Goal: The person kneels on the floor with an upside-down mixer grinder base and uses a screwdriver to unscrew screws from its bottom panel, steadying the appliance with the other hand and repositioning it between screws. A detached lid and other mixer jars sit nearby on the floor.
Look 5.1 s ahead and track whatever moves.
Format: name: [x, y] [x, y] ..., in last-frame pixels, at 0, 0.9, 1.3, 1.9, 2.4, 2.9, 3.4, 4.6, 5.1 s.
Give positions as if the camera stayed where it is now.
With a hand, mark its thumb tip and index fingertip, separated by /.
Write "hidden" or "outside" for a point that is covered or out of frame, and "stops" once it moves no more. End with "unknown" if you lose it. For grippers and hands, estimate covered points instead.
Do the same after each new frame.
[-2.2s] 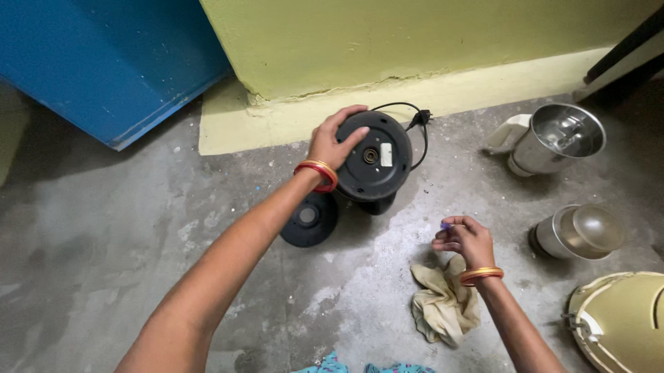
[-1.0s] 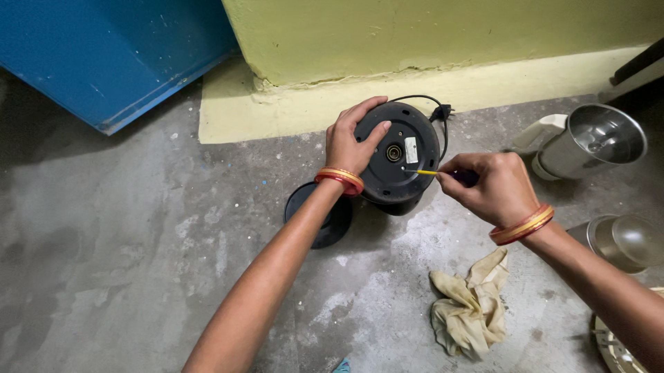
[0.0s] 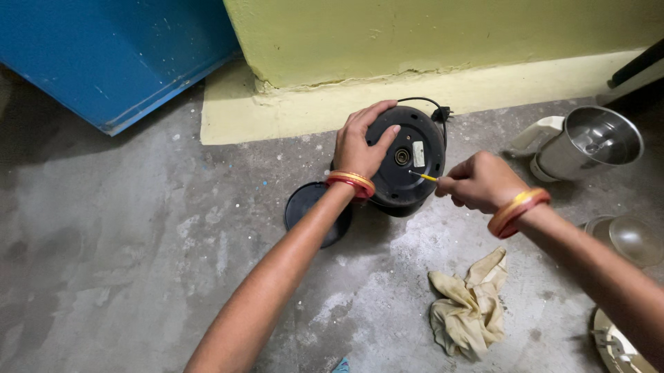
grey appliance with round black bottom panel: [399, 162] [404, 161] [408, 162] [409, 159] [388, 145] [356, 142] [348, 159] [385, 179] [405, 184]
purple-handled screwdriver with yellow shaft: [440, 181] [442, 175] [441, 180] [427, 176] [438, 136] [388, 91] [384, 118] [378, 114] [441, 120]
round black detached lid: [317, 214] [317, 214] [317, 214] [317, 214] [317, 214] [317, 214] [306, 215] [292, 210] [292, 210]
left hand: [396, 128]/[392, 102] [411, 127]/[409, 101] [416, 128]/[416, 102] [420, 125]/[426, 99] [386, 98]/[376, 84] [321, 101]/[330, 94] [284, 176]/[285, 176] [331, 161]/[327, 175] [374, 149]/[377, 135]
right hand: [441, 186]/[445, 193] [457, 180]/[451, 170] [460, 188]/[458, 174] [453, 191]/[433, 168] [430, 141]/[442, 137] [382, 100]/[392, 86] [383, 115]/[382, 118] [376, 107]/[379, 114] [445, 117]/[441, 114]

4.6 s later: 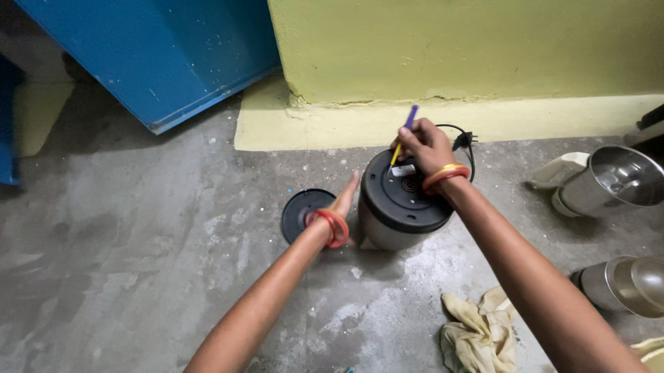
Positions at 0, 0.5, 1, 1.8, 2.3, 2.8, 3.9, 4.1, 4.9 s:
grey appliance with round black bottom panel: [405, 199] [425, 205] [428, 212] [427, 211] [419, 211] [411, 211] [411, 204] stops
purple-handled screwdriver with yellow shaft: [404, 136] [466, 147] [495, 175] [482, 179] [464, 165] [443, 164] [452, 153] [456, 152] [438, 150]
left hand: [354, 176]/[348, 189] [398, 168]/[401, 156] [412, 170]/[422, 159] [411, 172]/[422, 157] [453, 191]/[462, 176] [431, 183]/[433, 177] [433, 176]/[439, 166] [434, 174]/[443, 164] [433, 172]/[433, 159]
right hand: [403, 130]/[405, 136] [470, 145]/[466, 142] [493, 173]/[491, 170] [484, 178]/[478, 176] [456, 177]/[457, 166] [457, 119]/[458, 151] [473, 105]/[457, 133] [507, 109]/[476, 133] [449, 100]/[469, 126]

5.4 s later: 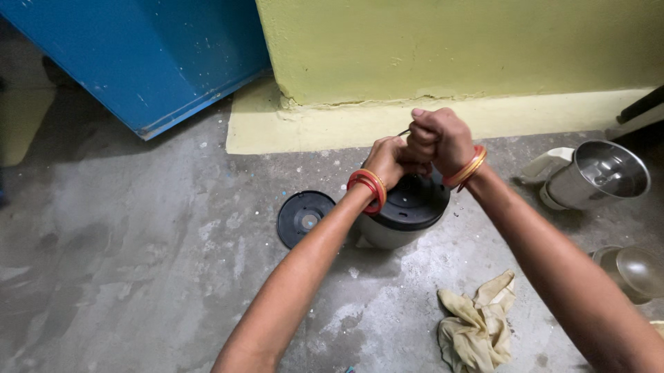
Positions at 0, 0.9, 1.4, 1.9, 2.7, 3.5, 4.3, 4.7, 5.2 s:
grey appliance with round black bottom panel: [402, 202] [399, 193] [430, 215] [436, 224] [434, 225] [436, 227] [440, 224] [433, 224] [423, 219]
purple-handled screwdriver with yellow shaft: [420, 152] [440, 145] [510, 180] [513, 207] [497, 207] [498, 203] [496, 205] [485, 209] [464, 198]
left hand: [421, 168]/[424, 163] [393, 161]/[369, 139] [433, 181]/[425, 165] [447, 189]/[445, 174] [448, 192]/[445, 177] [451, 194]/[450, 178] [451, 190]/[449, 175] [446, 192]/[446, 177] [441, 191]/[449, 173]
right hand: [419, 109]/[444, 135] [491, 116]/[455, 136] [563, 144]/[542, 179] [560, 182]/[548, 213] [545, 180]/[534, 211] [532, 174]/[524, 169] [548, 165]/[539, 203] [535, 171]/[533, 208] [481, 174]/[501, 201]

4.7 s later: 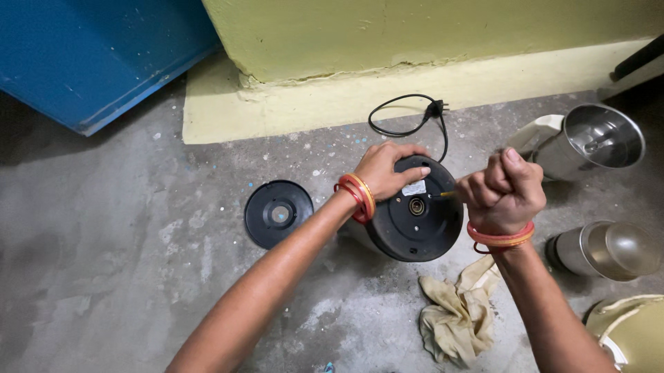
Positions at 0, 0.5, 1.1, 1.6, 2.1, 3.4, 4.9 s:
grey appliance with round black bottom panel: [412, 208] [401, 204] [404, 196] [405, 196] [404, 195] [407, 196] [401, 192]
purple-handled screwdriver with yellow shaft: [464, 192] [440, 183] [438, 153] [455, 163] [461, 170] [455, 156] [451, 147]
left hand: [424, 173]/[424, 156] [418, 173]/[427, 152] [424, 176]/[432, 175] [431, 181]/[436, 175] [431, 180]/[436, 171] [432, 179]/[431, 165] [426, 174]/[426, 159]
right hand: [517, 148]/[515, 188] [458, 155]/[480, 183] [457, 117]/[463, 148] [450, 174]/[474, 166] [457, 171]/[460, 167] [445, 159]/[450, 148] [457, 143]/[458, 136]

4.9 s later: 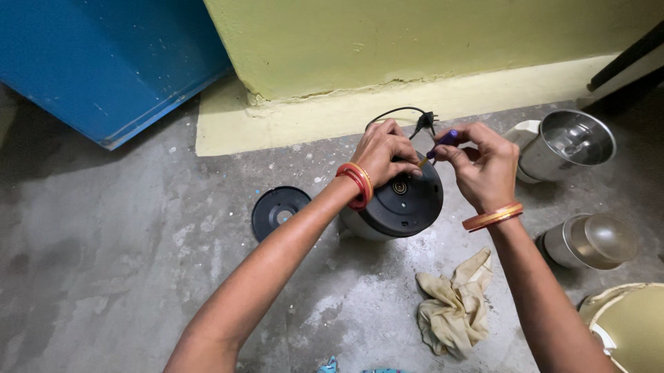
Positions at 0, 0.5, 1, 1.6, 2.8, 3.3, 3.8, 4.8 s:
purple-handled screwdriver with yellow shaft: [437, 148] [433, 147] [431, 144] [436, 146] [440, 149] [435, 149] [445, 152] [489, 180]
left hand: [418, 176]/[417, 162] [416, 176]/[417, 168] [416, 176]/[412, 167] [418, 175]/[415, 165] [419, 176]/[416, 167] [423, 181]/[421, 167] [414, 175]/[425, 157] [395, 162]/[418, 140]
right hand: [442, 144]/[443, 138] [433, 150]/[429, 136] [427, 144]/[431, 133] [439, 149]/[438, 130] [434, 151]/[448, 147] [442, 150]/[435, 129] [451, 147]/[446, 129] [465, 171]/[466, 170]

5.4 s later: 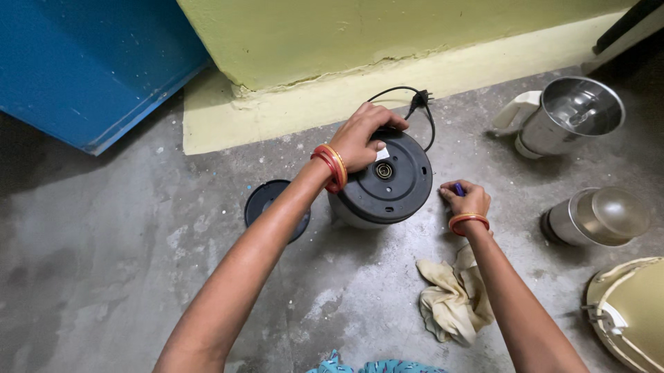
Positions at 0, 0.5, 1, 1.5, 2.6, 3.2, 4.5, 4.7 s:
purple-handled screwdriver with yellow shaft: [459, 190] [476, 195] [482, 159] [450, 182] [433, 183] [433, 181] [412, 118] [420, 122]
left hand: [382, 148]/[402, 126] [381, 149]/[400, 127] [360, 144]/[378, 131] [375, 157]/[391, 147] [373, 158]/[389, 147] [374, 156]/[390, 147] [407, 149]/[407, 142] [407, 153]/[409, 147]
right hand: [443, 189]/[446, 186] [462, 189]/[463, 189] [510, 147]/[489, 151] [462, 177]/[456, 176] [440, 179]/[434, 177] [438, 178]/[434, 177] [437, 84]/[411, 92] [464, 64]/[430, 106]

